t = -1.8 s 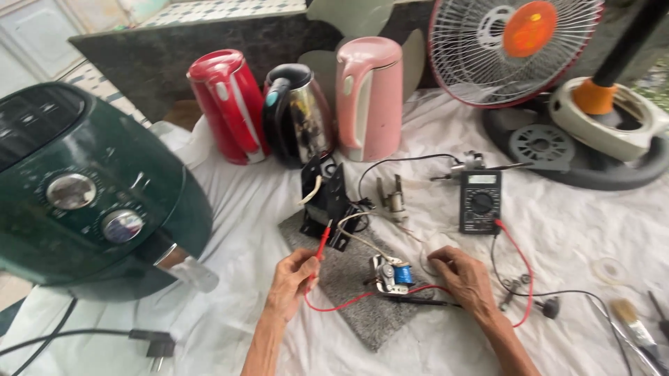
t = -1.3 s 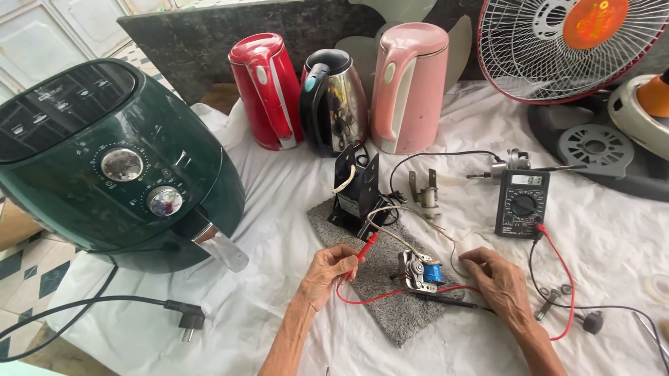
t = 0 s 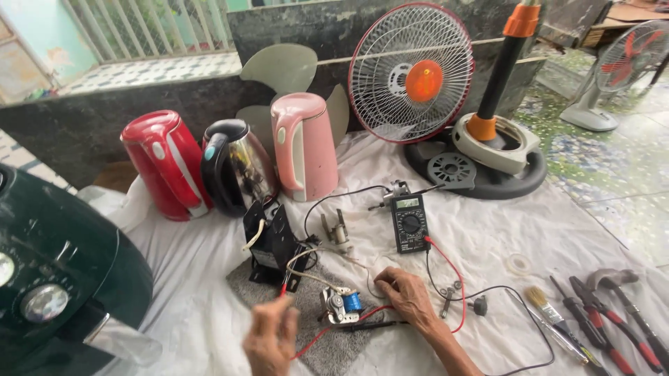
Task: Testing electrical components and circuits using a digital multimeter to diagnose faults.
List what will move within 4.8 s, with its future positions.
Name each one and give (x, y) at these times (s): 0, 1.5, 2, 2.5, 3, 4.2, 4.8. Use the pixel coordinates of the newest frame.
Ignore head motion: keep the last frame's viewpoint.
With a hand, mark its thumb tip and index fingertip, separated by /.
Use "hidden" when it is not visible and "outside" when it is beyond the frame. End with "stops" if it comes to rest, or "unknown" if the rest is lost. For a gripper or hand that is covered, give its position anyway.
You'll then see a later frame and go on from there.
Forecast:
red multimeter probe: (282, 292) (281, 309) stops
left hand: (308, 318)/(307, 306) (410, 256)/(390, 222) stops
right hand: (378, 288)/(375, 286) (417, 229)/(420, 222) (411, 230)/(413, 223) (409, 227)/(414, 226) (410, 225)/(414, 227) (414, 229)/(418, 225) (417, 230)/(411, 224)

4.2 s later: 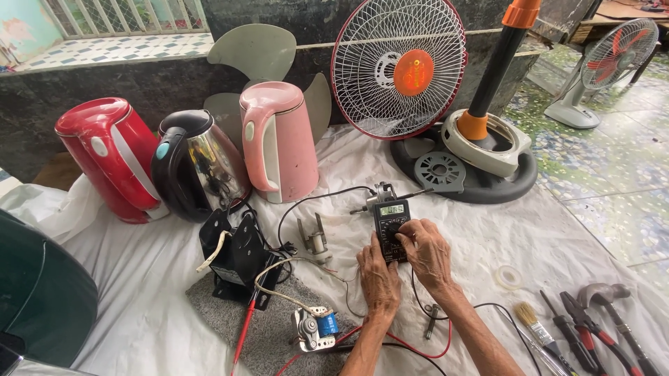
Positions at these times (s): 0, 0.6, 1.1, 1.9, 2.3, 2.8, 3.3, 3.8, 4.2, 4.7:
right hand: (399, 236)/(403, 232) (402, 236)/(396, 230) (406, 236)/(398, 232) (410, 238)/(408, 230) (403, 240)/(411, 243) (400, 231)/(409, 248) (401, 233)/(408, 230) stops

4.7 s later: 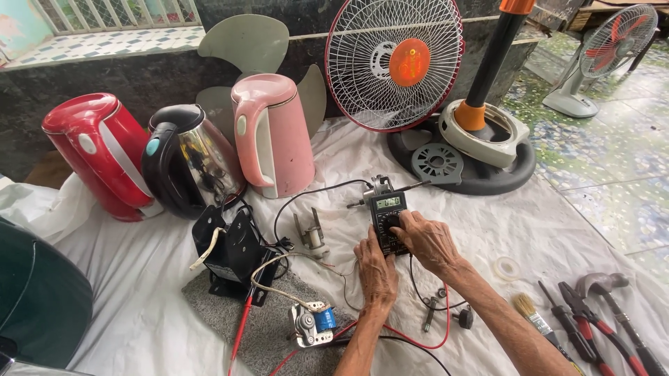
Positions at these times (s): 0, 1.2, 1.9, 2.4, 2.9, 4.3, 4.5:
left hand: (393, 256)/(371, 226) (392, 257)/(372, 226) (392, 257)/(371, 225) (389, 264)/(370, 220) (316, 283)/(323, 260) (387, 256)/(373, 224) (385, 256)/(373, 224)
right hand: (395, 229)/(405, 227) (400, 228)/(402, 229) (396, 236)/(397, 224) (428, 276)/(428, 263) (402, 277)/(398, 270) (400, 230)/(395, 223) (396, 233)/(391, 222)

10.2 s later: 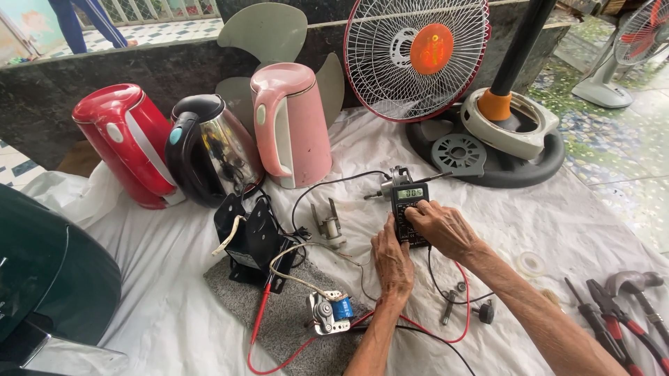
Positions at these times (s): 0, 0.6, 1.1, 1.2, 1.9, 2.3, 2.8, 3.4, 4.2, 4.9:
red multimeter probe: (261, 306) (261, 306) (261, 306) (261, 306) (261, 306) (261, 306) (261, 306) (261, 306) (261, 306) (249, 313)
black multimeter probe: (355, 330) (355, 330) (355, 330) (355, 330) (355, 330) (355, 330) (355, 330) (356, 334) (359, 317) (360, 315)
left hand: (407, 243)/(393, 212) (406, 243)/(391, 213) (422, 268)/(419, 221) (412, 268)/(415, 225) (277, 298)/(283, 279) (273, 301)/(281, 288) (304, 340)/(285, 342) (300, 361)/(291, 357) (287, 342)/(280, 348) (253, 331)/(246, 330)
right hand: (418, 218)/(416, 216) (412, 217)/(418, 216) (440, 268)/(441, 266) (423, 275)/(422, 271) (370, 281)/(369, 281) (368, 284)/(365, 282) (369, 307)/(368, 308) (365, 346)/(365, 333) (377, 325)/(374, 326) (376, 324)/(374, 325)

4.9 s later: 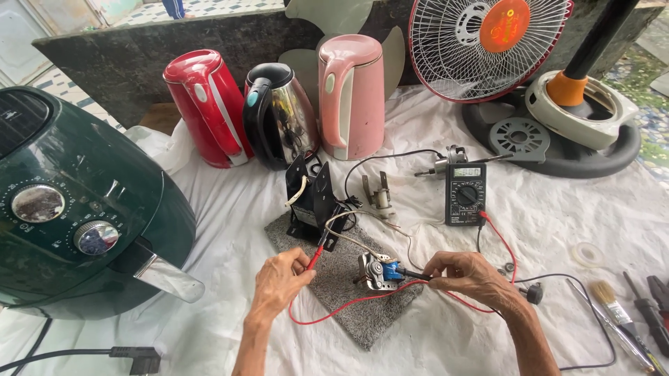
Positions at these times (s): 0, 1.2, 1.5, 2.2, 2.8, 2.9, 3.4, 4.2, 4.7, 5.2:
red multimeter probe: (314, 259) (346, 276) (346, 278) (346, 280) (344, 269) (343, 267) (344, 261) (338, 260) (346, 268) (340, 267)
left hand: (315, 276)/(309, 275) (334, 282)/(339, 279) (335, 284)/(340, 283) (337, 285)/(342, 285) (335, 276)/(337, 275) (334, 273)/(335, 271) (334, 270)/(336, 270) (330, 268)/(330, 267) (336, 275)/(338, 274) (336, 274)/(338, 273)

